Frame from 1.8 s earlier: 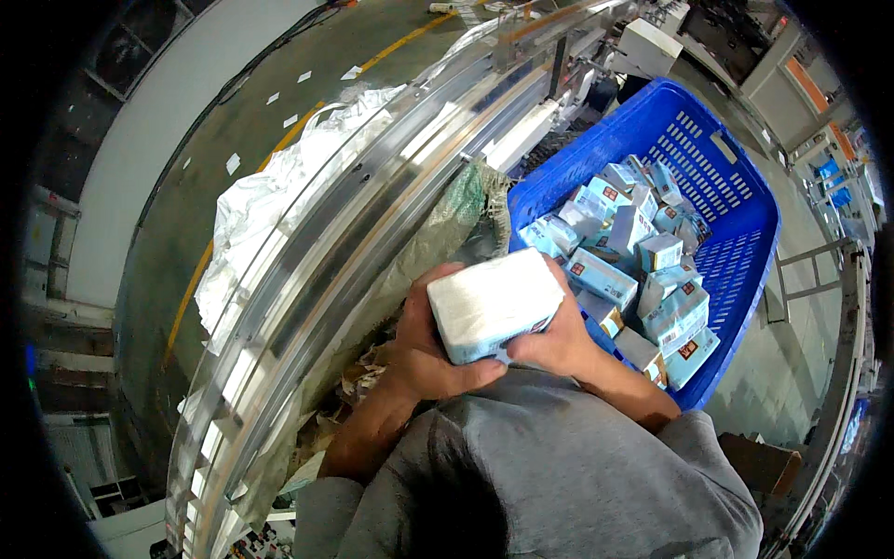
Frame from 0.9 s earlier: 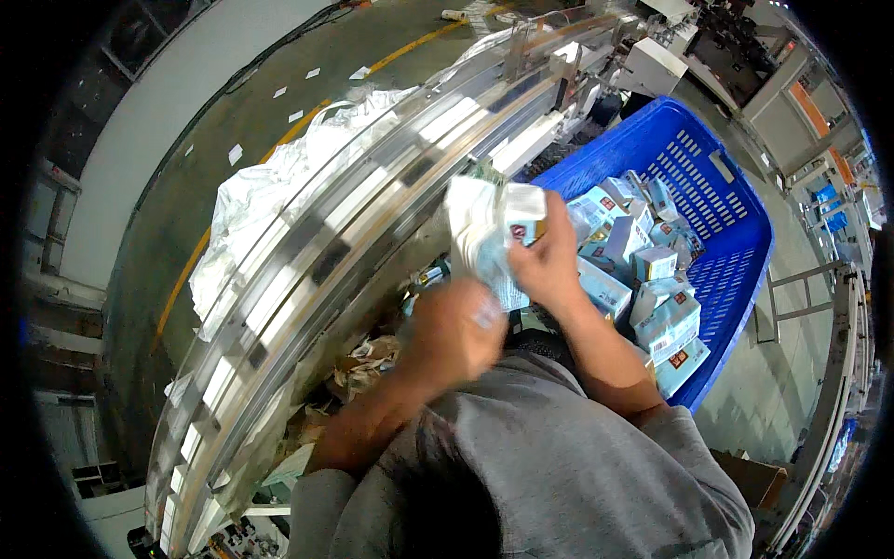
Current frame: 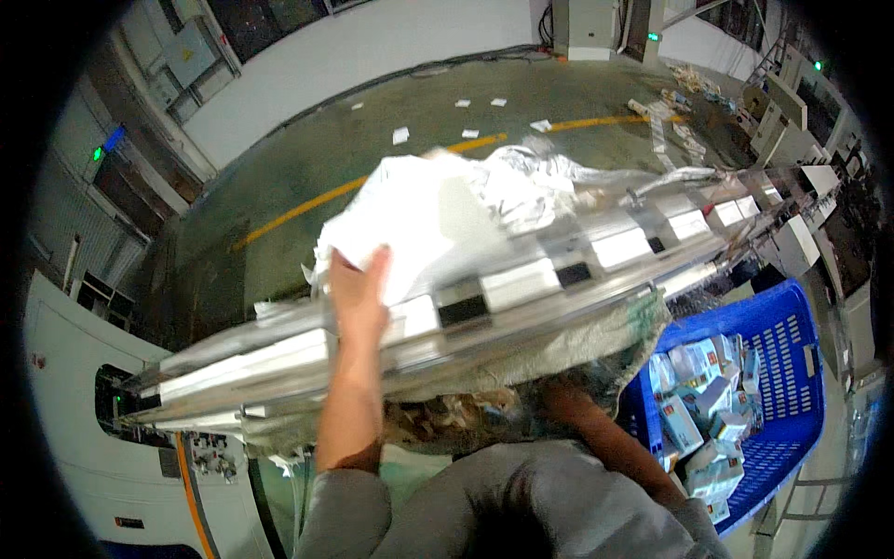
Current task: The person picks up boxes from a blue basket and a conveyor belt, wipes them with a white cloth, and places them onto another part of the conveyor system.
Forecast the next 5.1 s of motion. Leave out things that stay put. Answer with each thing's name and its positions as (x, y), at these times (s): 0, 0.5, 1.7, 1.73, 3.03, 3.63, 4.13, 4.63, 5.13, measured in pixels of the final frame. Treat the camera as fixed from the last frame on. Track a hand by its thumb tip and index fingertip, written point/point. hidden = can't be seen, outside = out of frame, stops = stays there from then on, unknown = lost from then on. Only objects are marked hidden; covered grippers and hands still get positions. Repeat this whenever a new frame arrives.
light blue tissue pack: hidden hidden (616, 413) (619, 413) (375, 313) hidden hidden hidden hidden
light blue tissue pack: (677, 379) (677, 379) (677, 379) (677, 379) (677, 379) (677, 374) (661, 404) (677, 440) (635, 404)
left hand: (394, 249)/(374, 234) (408, 243)/(406, 229) (610, 417)/(612, 386) (612, 421)/(617, 383) (360, 306)/(357, 310) (571, 390)/(569, 367) (627, 402)/(625, 360) (622, 439)/(633, 402) (627, 453)/(644, 421)
right hand: (547, 400)/(545, 383) (682, 417)/(695, 394) (634, 396)/(619, 377) (644, 398)/(620, 378) (554, 394)/(553, 390) (670, 389)/(685, 370) (629, 389)/(637, 362) (676, 410)/(644, 377) (603, 401)/(617, 367)

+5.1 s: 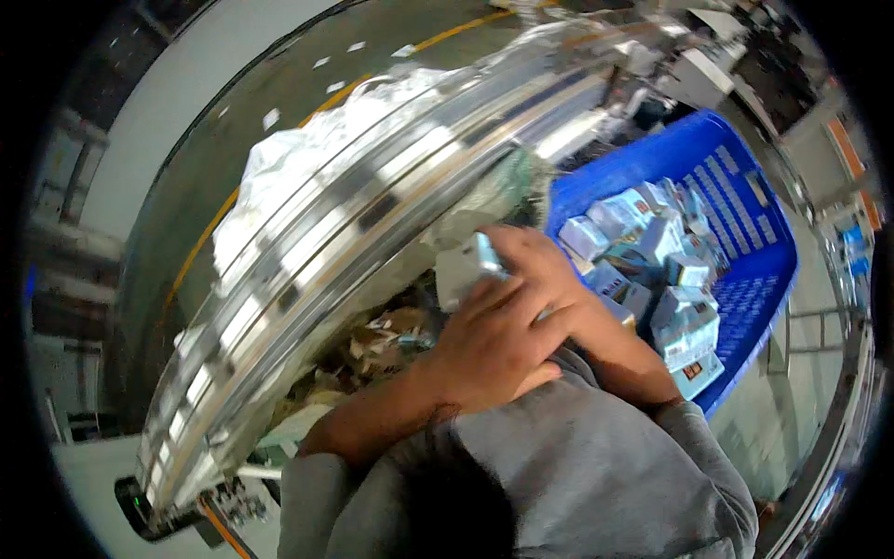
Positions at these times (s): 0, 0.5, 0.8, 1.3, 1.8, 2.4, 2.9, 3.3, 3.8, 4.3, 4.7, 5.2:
light blue tissue pack: (471, 273) (257, 270) (314, 242) hidden hidden hidden hidden hidden hidden hidden hidden hidden
light blue tissue pack: hidden hidden hidden (601, 288) (644, 285) (523, 296) (538, 197) (527, 222) (462, 221) (399, 212) (249, 264) hidden
light blue tissue pack: (686, 335) (686, 335) (686, 335) (686, 335) (686, 335) (686, 335) (686, 335) (686, 335) (686, 335) (686, 335) (686, 335) (662, 311)
torn blue plastic wrapper: hidden hidden hidden hidden hidden hidden hidden hidden hidden (524, 208) (478, 289) (460, 305)
left hand: (546, 338)/(548, 293) (226, 293)/(243, 282) (285, 250)/(296, 254) (339, 181)/(337, 182) (509, 311)/(513, 244) (518, 302)/(516, 255) (566, 325)/(546, 326) (495, 268)/(468, 190) (459, 271)/(415, 214) (342, 281)/(321, 223) (214, 272)/(230, 270) (233, 272)/(234, 270)
right hand: (505, 285)/(503, 241) (512, 264)/(512, 252) (570, 256)/(568, 230) (600, 308)/(613, 295) (658, 280)/(641, 261) (534, 271)/(524, 251) (569, 174)/(579, 168) (566, 214)/(574, 159) (555, 223)/(558, 175) (537, 191)/(537, 198) (504, 268)/(505, 257) (668, 304)/(691, 296)

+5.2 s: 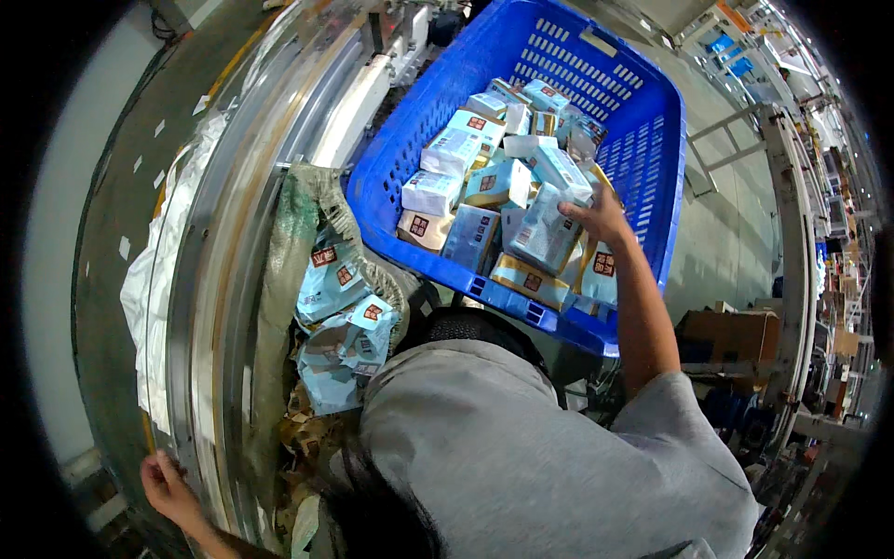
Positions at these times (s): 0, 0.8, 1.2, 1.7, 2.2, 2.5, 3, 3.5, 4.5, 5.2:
light blue tissue pack: (546, 231) (319, 408) (343, 427) (280, 366) (218, 381) (319, 425) (279, 442) (325, 296) hidden hidden
light blue tissue pack: hidden hidden hidden hidden hidden hidden hidden (557, 250) (348, 319) (383, 336)
left hand: (167, 457)/(168, 452) (358, 381)/(309, 329) (360, 428)/(357, 345) (271, 342)/(279, 338) (422, 404)/(387, 385) (328, 392)/(293, 346) (270, 464)/(264, 432) (337, 278)/(335, 285) (309, 418)/(247, 384) (373, 352)/(362, 291)
right hand: (550, 215)/(574, 189) (345, 373)/(325, 306) (393, 336)/(336, 318) (327, 324)/(322, 244) (281, 303)/(275, 234) (303, 316)/(306, 307) (340, 299)/(327, 294) (504, 214)/(518, 196) (379, 254)/(365, 250) (406, 262)/(357, 277)

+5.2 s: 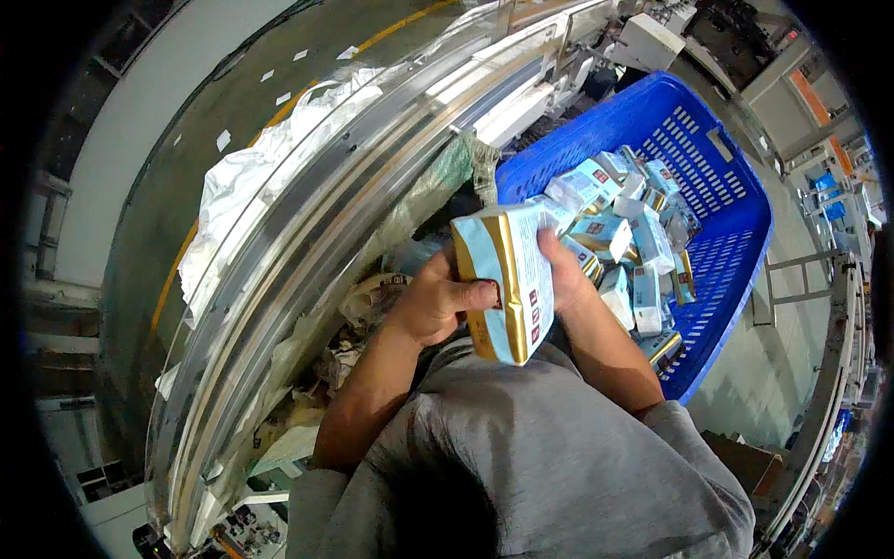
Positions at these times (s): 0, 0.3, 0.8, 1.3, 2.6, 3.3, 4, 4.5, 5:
light blue tissue pack: (504, 284) (509, 190) (426, 291) (237, 318) hidden hidden hidden hidden hidden
light blue tissue pack: hidden hidden hidden hidden (479, 288) (469, 302) (165, 366) (164, 395) hidden
light blue tissue pack: hidden hidden hidden hidden hidden hidden hidden (636, 292) (478, 241)
torn blue plastic wrapper: hidden hidden (503, 242) (430, 254) hidden hidden hidden hidden hidden
left hand: (495, 289)/(498, 245) (488, 253)/(480, 241) (404, 299)/(375, 249) (221, 322)/(230, 330) (471, 310)/(475, 266) (463, 308)/(436, 241) (175, 401)/(146, 387) (137, 411)/(149, 401) (214, 378)/(199, 374)
right hand: (549, 235)/(492, 236) (513, 201)/(547, 178) (534, 174)/(533, 182) (480, 302)/(476, 289) (519, 249)/(465, 242) (474, 272)/(468, 240) (467, 292)/(458, 279) (648, 279)/(653, 264) (542, 243)/(530, 214)

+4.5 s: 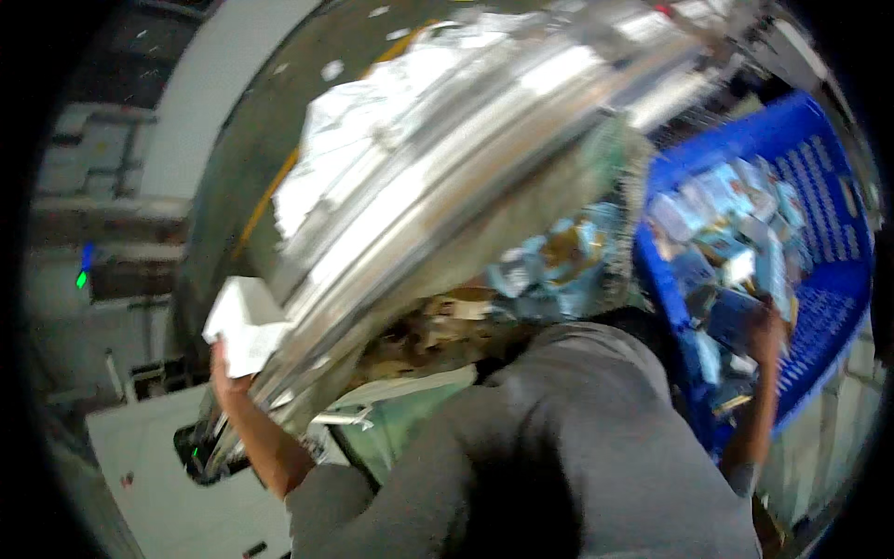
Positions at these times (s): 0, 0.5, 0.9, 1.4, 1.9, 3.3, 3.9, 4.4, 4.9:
light blue tissue pack: (735, 321) (605, 246) (532, 260) (622, 289) (585, 245) (585, 214) (555, 209) (735, 231) (599, 281)
left hand: (215, 339)/(229, 329) (302, 318)/(288, 312) (531, 307)/(518, 230) (609, 326)/(626, 251) (618, 340)/(628, 302) (546, 243)/(525, 199) (408, 142)/(447, 120) (559, 287)/(554, 244) (555, 281)/(555, 245)
right hand: (750, 314)/(758, 298) (669, 269)/(662, 230) (565, 323)/(583, 226) (671, 284)/(620, 244) (596, 251)/(611, 198) (665, 213)/(670, 203) (573, 290)/(647, 203) (761, 267)/(751, 239) (631, 305)/(636, 254)

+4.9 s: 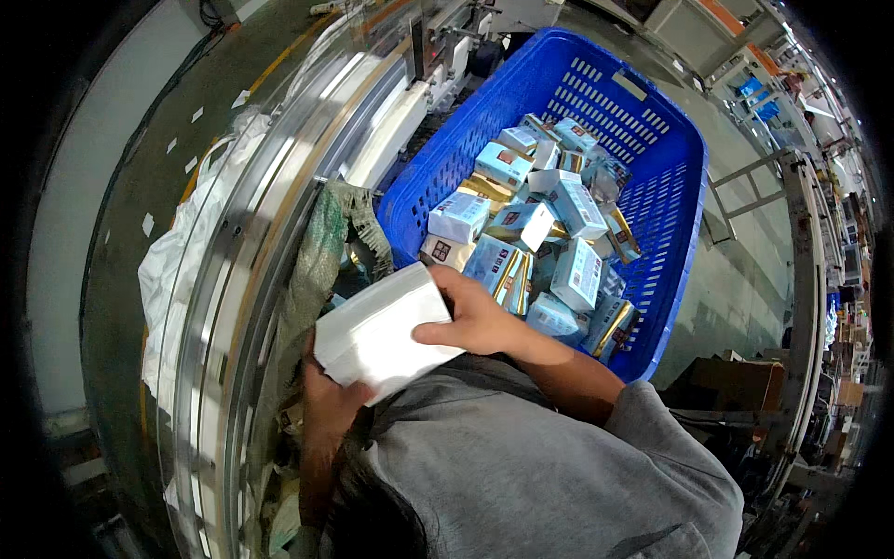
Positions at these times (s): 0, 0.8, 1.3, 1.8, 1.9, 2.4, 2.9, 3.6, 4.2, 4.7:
light blue tissue pack: (388, 333) (206, 413) (247, 261) hidden hidden hidden hidden hidden hidden hidden
light blue tissue pack: (492, 268) (514, 208) (518, 226) (383, 333) (384, 311) (366, 203) (331, 392) (175, 405) hidden hidden
light blue tissue pack: hidden hidden hidden hidden hidden hidden hidden (486, 272) (494, 258) (374, 334)
torn blue plastic wrapper: hidden hidden hidden hidden hidden hidden (337, 374) (358, 304) (368, 288) hidden
left hand: (345, 357)/(342, 322) (188, 428)/(202, 433) (245, 304)/(235, 330) (395, 345)/(365, 290) (397, 337)/(369, 298) (372, 281)/(364, 285) (301, 430)/(276, 348) (180, 458)/(170, 434) (394, 352)/(388, 316) (390, 350)/(352, 291)
right hand: (424, 337)/(412, 288) (557, 223)/(548, 183) (567, 248)/(558, 191) (391, 319)/(380, 270) (393, 298)/(386, 273) (378, 243)/(405, 194) (307, 251)/(312, 264) (357, 340)/(351, 334) (495, 268)/(511, 244) (398, 328)/(394, 241)

